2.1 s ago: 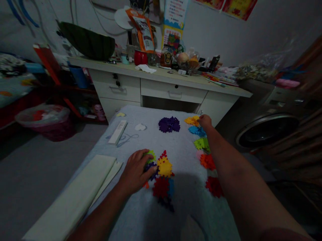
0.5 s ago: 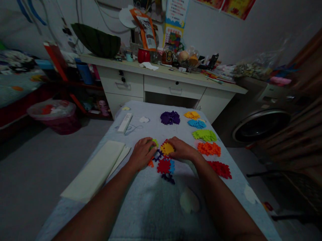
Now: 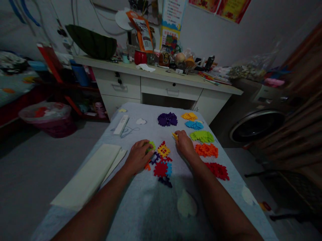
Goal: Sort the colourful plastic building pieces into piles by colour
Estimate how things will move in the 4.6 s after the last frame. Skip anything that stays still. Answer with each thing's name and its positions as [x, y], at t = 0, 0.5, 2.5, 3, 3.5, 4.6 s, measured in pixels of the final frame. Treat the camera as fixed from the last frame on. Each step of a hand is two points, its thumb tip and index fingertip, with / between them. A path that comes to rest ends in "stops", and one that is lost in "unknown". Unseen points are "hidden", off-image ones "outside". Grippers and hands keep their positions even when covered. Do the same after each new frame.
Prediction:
solid yellow square piece: [175, 136] [171, 143] hidden hidden hidden hidden
yellow openwork square piece: [164, 151] [164, 151] [164, 151] [164, 151] [164, 145] [172, 144]
left hand: [153, 150]/[153, 149] [153, 150]/[153, 149] [152, 149]/[153, 148] [147, 154]/[153, 148] [146, 155]/[153, 148] [140, 166]/[151, 151]
right hand: [177, 141]/[173, 136] [177, 147]/[171, 140] [202, 113]/[202, 114] [169, 150]/[168, 143] [167, 150]/[166, 149] [175, 149]/[173, 140]

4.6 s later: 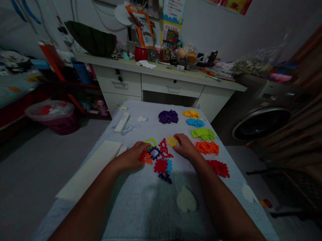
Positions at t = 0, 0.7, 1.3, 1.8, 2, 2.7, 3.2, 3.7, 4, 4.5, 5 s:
yellow openwork square piece: [172, 141] [172, 139] [195, 117] hidden hidden hidden hidden hidden hidden hidden hidden
red triangle piece: [163, 145] [163, 145] [163, 145] [163, 145] [163, 145] [163, 145] [163, 145] [165, 143] [167, 143] [174, 141] [218, 161]
orange openwork piece: [145, 155] [151, 148] stops
left hand: [140, 162]/[151, 148] [148, 145]/[151, 140] [149, 143]/[150, 141] [149, 144]/[151, 142] stops
right hand: [175, 147]/[174, 137] [173, 143]/[175, 139] [192, 119]/[194, 119] unknown

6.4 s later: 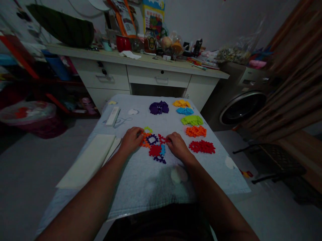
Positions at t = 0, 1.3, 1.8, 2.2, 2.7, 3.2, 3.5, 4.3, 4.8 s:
red triangle piece: [163, 139] [208, 146] hidden hidden hidden hidden hidden hidden hidden
solid red square piece: [155, 151] [155, 151] [155, 151] [155, 150] [161, 143] [166, 140] [167, 138] [207, 144] hidden
right hand: [168, 142]/[166, 141] [210, 148]/[207, 144] [192, 142]/[190, 138] [156, 160]/[157, 144] [165, 150]/[162, 137] [169, 146]/[168, 135] [170, 144]/[169, 133] [208, 148]/[207, 139] [170, 147]/[165, 140]

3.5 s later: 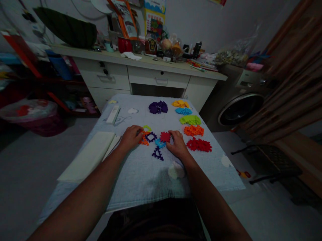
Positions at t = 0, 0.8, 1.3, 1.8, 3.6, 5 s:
solid red square piece: [165, 137] [204, 143] hidden hidden hidden hidden
light blue square piece: [160, 143] [160, 143] [160, 143] [159, 139] [186, 108] hidden
purple square frame piece: [151, 137] [151, 137] [151, 137] [151, 137] [151, 137] [159, 132]
right hand: [168, 142]/[168, 132] [204, 147]/[204, 138] [167, 145]/[163, 138] [165, 144]/[160, 139] [186, 103]/[187, 102] [163, 130]/[163, 127]

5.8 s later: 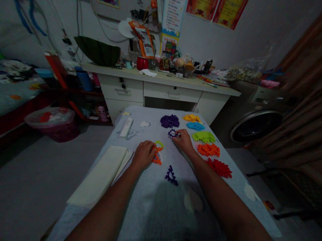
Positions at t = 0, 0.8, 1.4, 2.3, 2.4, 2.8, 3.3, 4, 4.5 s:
purple square frame piece: [172, 134] [175, 122] hidden hidden hidden hidden hidden hidden hidden
purple triangle piece: [171, 176] [171, 176] [171, 176] [171, 176] [171, 176] [165, 141] [166, 141] [177, 126] [176, 127]
right hand: [174, 138]/[175, 135] [178, 125]/[177, 122] [173, 153]/[173, 152] [175, 153]/[174, 150] [174, 152]/[173, 147] [169, 145]/[165, 137] [172, 145]/[167, 140] [176, 127]/[177, 126] [176, 131]/[176, 127]

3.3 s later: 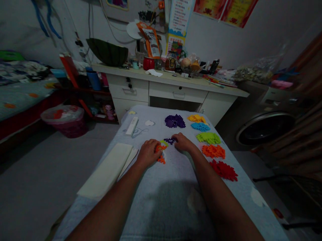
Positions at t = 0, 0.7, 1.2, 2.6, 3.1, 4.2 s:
purple triangle piece: [170, 141] [181, 126] [181, 127] hidden hidden hidden
lime green rounded piece: [164, 143] [164, 143] [164, 143] [168, 143] [172, 140] [211, 135]
right hand: [176, 144]/[171, 140] [180, 127]/[182, 126] [181, 131]/[180, 127] [171, 146]/[169, 140] [175, 139]/[174, 139] [209, 137]/[211, 134]

